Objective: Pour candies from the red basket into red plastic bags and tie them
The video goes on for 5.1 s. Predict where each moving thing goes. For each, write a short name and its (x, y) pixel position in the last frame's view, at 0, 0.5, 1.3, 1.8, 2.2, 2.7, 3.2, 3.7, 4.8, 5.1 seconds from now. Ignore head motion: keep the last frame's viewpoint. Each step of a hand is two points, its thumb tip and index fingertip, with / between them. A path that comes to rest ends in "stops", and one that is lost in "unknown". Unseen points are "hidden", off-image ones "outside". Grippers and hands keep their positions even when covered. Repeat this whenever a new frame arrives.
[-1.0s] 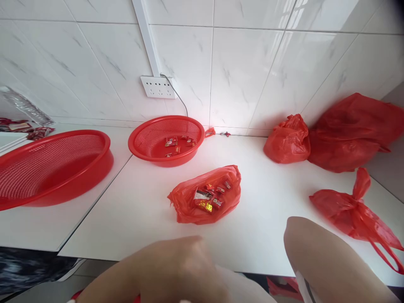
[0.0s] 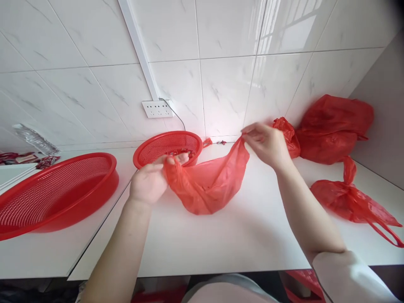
red plastic bag of candies: (207, 185) (208, 190) (211, 179) (226, 175) (229, 171) (224, 157) (230, 175) (250, 171) (343, 181) (343, 181)
red bag stuffed with spare bags: (287, 137) (287, 137) (287, 137) (287, 137) (287, 137) (287, 137) (287, 137) (287, 137) (258, 148) (250, 151)
left hand: (166, 167)/(173, 166) (216, 160)/(214, 167) (211, 151)/(219, 157) (224, 167)/(228, 157) (214, 157)/(214, 158) (184, 148)/(183, 151) (200, 165)/(197, 162) (199, 164)/(196, 164) (196, 168)/(192, 170) (201, 170)/(196, 172)
right hand: (245, 139)/(242, 136) (217, 157)/(203, 156) (235, 176)/(233, 175) (224, 152)/(215, 153) (233, 143)/(229, 143) (262, 143)/(255, 142) (239, 159)/(240, 154) (262, 166)/(260, 167) unknown

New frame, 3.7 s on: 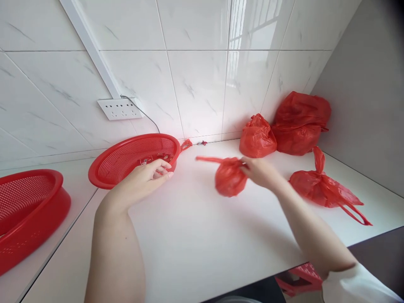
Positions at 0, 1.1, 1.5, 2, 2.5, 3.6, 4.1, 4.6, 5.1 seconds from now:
red plastic bag of candies: (230, 177) (339, 177) stops
red bag stuffed with spare bags: (258, 137) (235, 149) (230, 152) (219, 173) (221, 181) (231, 144) stops
crumpled red plastic bags: hidden hidden hidden hidden (215, 151) (207, 160) (180, 133) (200, 143) (200, 143)
red plastic bag: hidden hidden hidden hidden hidden (263, 135) (243, 145) (226, 153) (211, 161)
left hand: (173, 174)/(171, 172) (169, 179)/(167, 180) (176, 180)/(171, 183) (209, 186)/(205, 165) (215, 178)/(203, 150) (176, 170)/(176, 169) (176, 155)/(172, 149) (187, 163)/(186, 152) (202, 170)/(200, 167)

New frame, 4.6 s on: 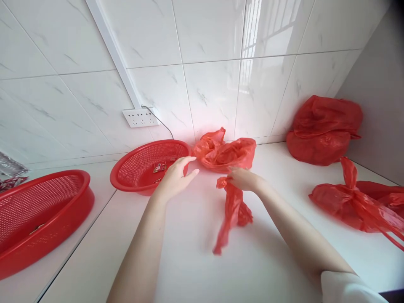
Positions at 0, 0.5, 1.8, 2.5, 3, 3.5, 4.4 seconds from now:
red plastic bag: (244, 157) (221, 168) (235, 201) (219, 183) (214, 197) (209, 202) (191, 218)
left hand: (198, 169)/(197, 158) (213, 177)/(212, 174) (217, 194)/(228, 194) (200, 195)/(195, 185) (207, 204)/(213, 192) (197, 207)/(204, 192) (153, 179)/(167, 182)

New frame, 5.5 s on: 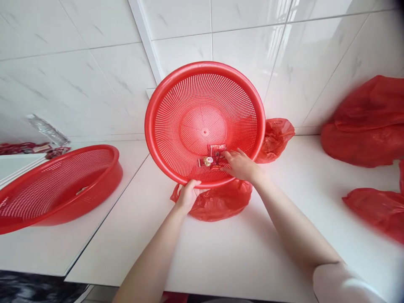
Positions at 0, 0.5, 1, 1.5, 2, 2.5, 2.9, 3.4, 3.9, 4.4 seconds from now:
small red basket: (205, 126) (206, 128) (206, 126) (199, 126) (202, 126) (195, 130) (198, 129) (207, 129) (208, 125) (200, 127)
gold and white wrapped candy: (206, 162) (206, 162) (206, 162) (206, 162) (206, 162) (206, 162) (206, 162) (211, 174) (214, 211) (214, 211)
red and gold wrapped candy: hidden hidden hidden (212, 176) (219, 203) (219, 203) (219, 203) (219, 203) hidden hidden
red and white wrapped candy: hidden hidden hidden hidden hidden (217, 171) (221, 184) (227, 209) stops
red candy packet with white lettering: hidden hidden hidden hidden hidden hidden hidden hidden (216, 170) (210, 184)
right hand: (221, 167)/(221, 154) (228, 169)/(213, 162) (215, 181)/(208, 171) (217, 178)/(207, 180) (211, 173)/(207, 177) (222, 172)/(213, 176) (212, 171)/(215, 179) (217, 176)/(208, 175) (214, 174)/(206, 170) (216, 188)/(212, 181)

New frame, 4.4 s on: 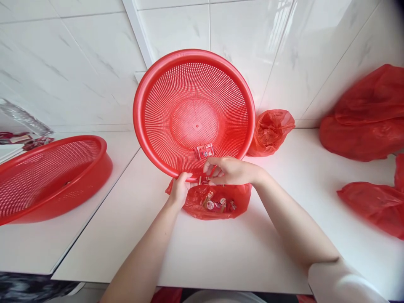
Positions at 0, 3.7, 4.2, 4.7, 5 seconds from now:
small red basket: (194, 117) (156, 140) stops
large red basket: (51, 178) (18, 199) (16, 189) (10, 189) (10, 189)
red plastic bag: (215, 201) (215, 201) (215, 201) (215, 201) (208, 197)
red candy packet with white lettering: (206, 178) (209, 193) stops
left hand: (193, 173)/(195, 170) (149, 164)/(151, 163) (146, 165)/(146, 163) (166, 169)/(166, 182) (177, 174)/(175, 179)
right hand: (212, 183)/(207, 176) (79, 208)/(92, 192) (86, 208)/(71, 193) (153, 215)/(146, 195) (239, 184)/(232, 183)

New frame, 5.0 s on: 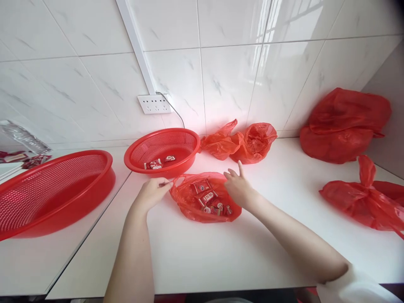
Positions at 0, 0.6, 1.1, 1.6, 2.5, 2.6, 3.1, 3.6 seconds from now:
red plastic bag: (206, 198) (212, 167) (219, 186) (209, 172) (207, 179) (211, 183) (215, 168) (224, 177)
left hand: (177, 182)/(175, 187) (153, 148)/(160, 113) (227, 157)/(219, 170) (198, 135)/(209, 136) (201, 158)/(207, 160) (203, 157)/(210, 160) (180, 143)/(182, 147) (169, 138)/(167, 160)
right hand: (233, 188)/(227, 189) (267, 115)/(250, 119) (225, 145)/(216, 131) (234, 141)/(233, 135) (211, 152)/(203, 143) (211, 150)/(204, 146) (234, 138)/(239, 144) (260, 125)/(252, 148)

